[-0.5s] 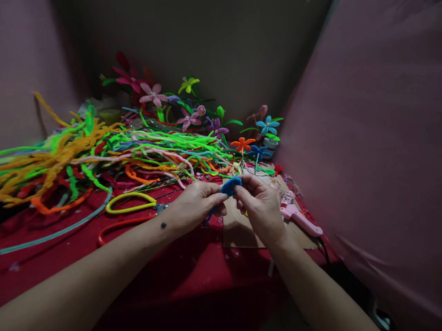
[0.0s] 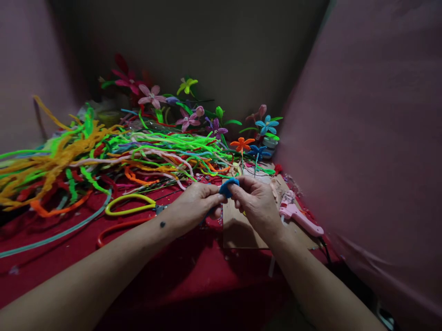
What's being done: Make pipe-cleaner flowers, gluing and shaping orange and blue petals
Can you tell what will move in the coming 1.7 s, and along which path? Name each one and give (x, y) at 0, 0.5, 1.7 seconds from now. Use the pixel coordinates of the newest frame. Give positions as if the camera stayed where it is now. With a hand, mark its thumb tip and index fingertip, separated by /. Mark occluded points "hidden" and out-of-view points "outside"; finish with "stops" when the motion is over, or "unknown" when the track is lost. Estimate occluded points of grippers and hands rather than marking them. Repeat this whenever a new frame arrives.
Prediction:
blue pipe-cleaner petal: (229, 188) (223, 179) (223, 178)
pink hot glue gun: (292, 211) (292, 211) (280, 169)
left hand: (230, 198)/(226, 214) (225, 190)/(220, 205) (223, 188)/(219, 203)
right hand: (229, 186)/(227, 189) (279, 198)/(274, 184) (269, 172)/(274, 176)

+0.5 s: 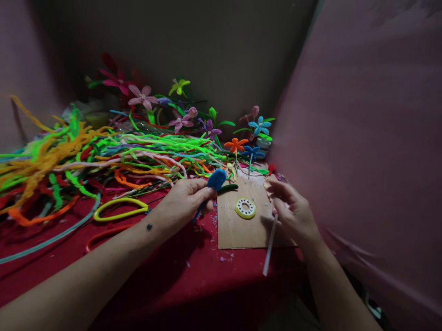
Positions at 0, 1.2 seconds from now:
pink hot glue gun: (278, 208) (273, 169)
right hand: (271, 198)/(267, 184) (262, 172)/(267, 176)

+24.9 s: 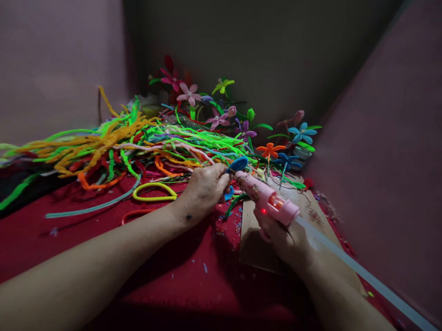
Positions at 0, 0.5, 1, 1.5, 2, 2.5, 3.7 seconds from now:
blue pipe-cleaner petal: (238, 165) (237, 164) (230, 158) (229, 156) (233, 152) (219, 150) (219, 158)
blue pipe-cleaner petal: (229, 193) (229, 193) (229, 193) (229, 193) (229, 193) (219, 196) (231, 172)
pink hot glue gun: (268, 200) (270, 199) (309, 180) (312, 213) (315, 218) (320, 227) (320, 227)
left hand: (228, 175)/(226, 187) (229, 175)/(230, 183) (232, 170)/(228, 176) (230, 167)/(230, 173) (239, 166)/(234, 172) (225, 161)/(220, 169) (224, 170)/(226, 169)
right hand: (256, 212)/(248, 188) (257, 211)/(248, 191) (295, 190)/(293, 190) (314, 224)/(314, 219) (294, 212)/(285, 207) (236, 188)/(230, 191) (246, 172)/(241, 174)

